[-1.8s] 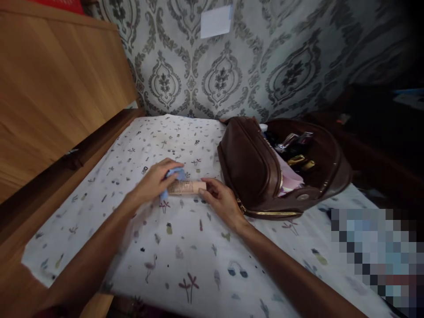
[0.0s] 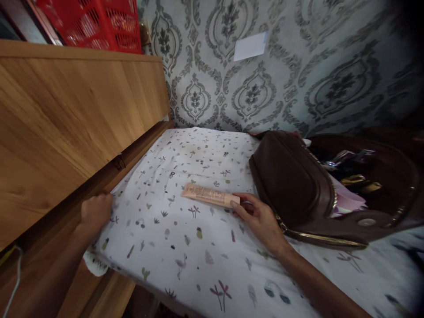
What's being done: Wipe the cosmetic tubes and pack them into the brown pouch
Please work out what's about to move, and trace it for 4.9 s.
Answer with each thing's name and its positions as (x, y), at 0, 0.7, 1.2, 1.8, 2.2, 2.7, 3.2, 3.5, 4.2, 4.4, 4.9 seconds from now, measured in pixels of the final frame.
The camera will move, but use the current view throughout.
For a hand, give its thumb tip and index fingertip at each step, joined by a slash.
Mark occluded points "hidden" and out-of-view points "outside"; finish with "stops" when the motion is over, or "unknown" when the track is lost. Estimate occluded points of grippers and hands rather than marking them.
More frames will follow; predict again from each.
beige cosmetic tube: (211, 196) (216, 192) (217, 189) (217, 189) (217, 190) (218, 193) (227, 199) (223, 198) (225, 208) (218, 201) (222, 197)
blue cloth: hidden (156, 166) (163, 154) (160, 161) (155, 164) (148, 176) (211, 206) (200, 202) (212, 211) (194, 200) (195, 199)
right hand: (231, 202)/(230, 196) (234, 203)/(231, 199) (236, 203)/(232, 200) (236, 204)/(232, 201) (235, 204)/(232, 201) (233, 206)/(231, 201) (232, 205)/(232, 202) (235, 205)/(233, 195) (228, 215)/(227, 202) (232, 212)/(232, 198) (237, 203)/(236, 198)

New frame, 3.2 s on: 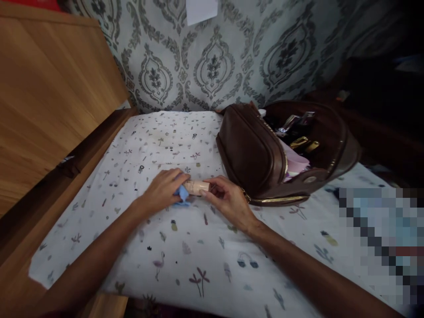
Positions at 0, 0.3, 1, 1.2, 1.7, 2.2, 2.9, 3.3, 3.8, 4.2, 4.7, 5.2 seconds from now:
beige cosmetic tube: (190, 187) (187, 186) (189, 193) (183, 188) (186, 183) (185, 181) (188, 184) (193, 187) (187, 185) (188, 188) (203, 192) (192, 191)
blue cloth: (183, 194) (172, 193) (183, 199) (166, 191) (166, 191) (165, 189) (167, 189) (182, 196) (136, 182) (113, 181) (192, 208) (171, 208)
left hand: (192, 195)/(192, 180) (179, 189)/(177, 178) (182, 190)/(190, 179) (166, 185)/(172, 181) (158, 176)/(169, 174) (163, 176)/(169, 174) (164, 177)/(170, 176) (179, 186)/(189, 179) (132, 174)/(137, 166) (111, 173)/(116, 169) (205, 206)/(202, 189) (175, 189)/(181, 186)
right hand: (201, 189)/(202, 186) (203, 189)/(202, 179) (196, 202)/(195, 188) (200, 198)/(199, 182) (202, 188)/(204, 182) (207, 191)/(203, 172) (203, 193)/(207, 182) (202, 191)/(208, 190) (206, 188)/(210, 187) (208, 192)/(212, 183) (207, 199)/(207, 185) (210, 198)/(209, 186)

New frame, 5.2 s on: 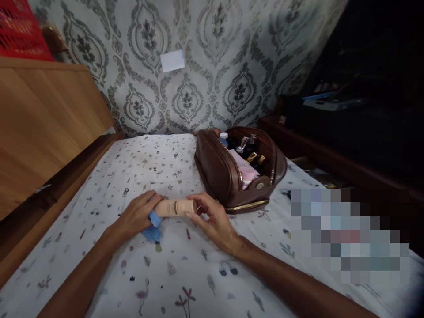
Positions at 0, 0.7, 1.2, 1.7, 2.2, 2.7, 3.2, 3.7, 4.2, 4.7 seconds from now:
beige cosmetic tube: (172, 208) (174, 205) (189, 196) (196, 185) (227, 173) (243, 165) (314, 127) (303, 142) (252, 136) (238, 144)
blue cloth: (154, 227) (158, 224) (143, 197) (159, 176) (180, 148) (174, 156) (221, 137) (222, 171) stops
left hand: (157, 207)/(162, 204) (161, 208)/(158, 201) (153, 178)/(148, 180) unknown
right hand: (187, 211)/(186, 201) (190, 213)/(188, 196) (200, 214)/(194, 192) (210, 219)/(202, 203) (262, 213)/(227, 189) (279, 214)/(257, 179) (374, 157)/(341, 145) (334, 158)/(318, 156) (254, 149)/(258, 144) (232, 152)/(242, 155)

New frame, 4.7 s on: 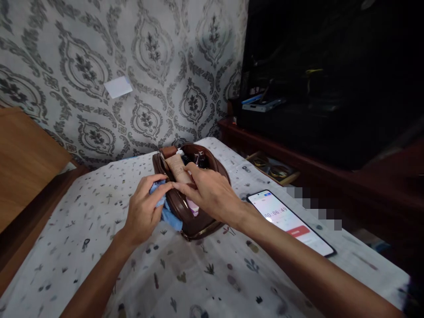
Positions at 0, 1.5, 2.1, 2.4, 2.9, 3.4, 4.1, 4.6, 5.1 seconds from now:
beige cosmetic tube: (180, 170) (187, 181) (198, 181) (198, 182) (203, 180) (189, 172) (188, 167) (191, 176) (190, 176)
blue cloth: (166, 208) (159, 195) (156, 191) (161, 191) (161, 190) (172, 233) (187, 233) (170, 209) (163, 197)
left hand: (157, 196)/(174, 186) (153, 179)/(162, 162) (153, 177)/(159, 158) (158, 173)/(162, 155) (159, 173)/(160, 157) (179, 208)/(169, 180) (194, 196)/(182, 178) (165, 170)/(164, 159) (158, 165)/(158, 156)
right hand: (174, 183)/(188, 179) (175, 184)/(168, 177) (175, 159)/(171, 160) (172, 159)/(166, 157) (177, 161)/(168, 158) (190, 179)/(177, 170) (193, 170)/(183, 170) (188, 172)/(179, 166) unknown

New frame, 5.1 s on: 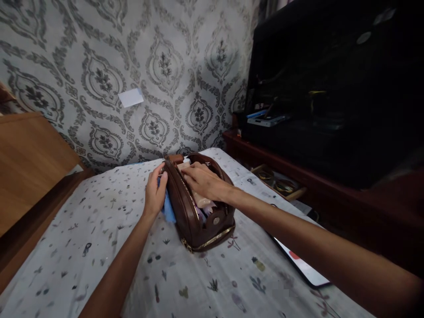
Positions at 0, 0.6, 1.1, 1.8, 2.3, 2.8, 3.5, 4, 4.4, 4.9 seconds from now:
blue cloth: (168, 205) (168, 210) (171, 222) (170, 224) (165, 194) (166, 193) (165, 195) (164, 191) (167, 196) (162, 196)
left hand: (165, 172)/(165, 163) (168, 173)/(165, 165) (171, 185)/(168, 173) (168, 189)/(164, 177) (166, 162)/(167, 160) (171, 162)/(170, 159) (172, 162)/(165, 159) (174, 162)/(170, 156) (181, 166)/(175, 158) (180, 168)/(184, 165)

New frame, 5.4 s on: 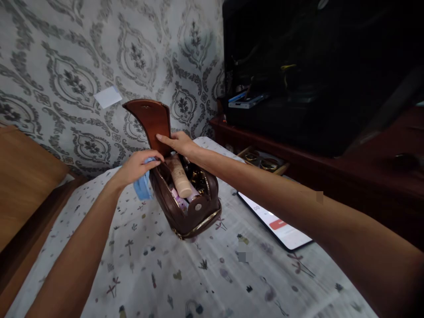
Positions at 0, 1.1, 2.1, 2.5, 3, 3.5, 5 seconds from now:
blue cloth: (143, 184) (144, 187) (160, 174) (164, 170) (151, 207) (159, 178) (156, 228)
brown leather pouch: (185, 193) (196, 189) (195, 191) (194, 193) (193, 192) stops
left hand: (160, 161)/(163, 162) (148, 155)/(154, 158) unknown

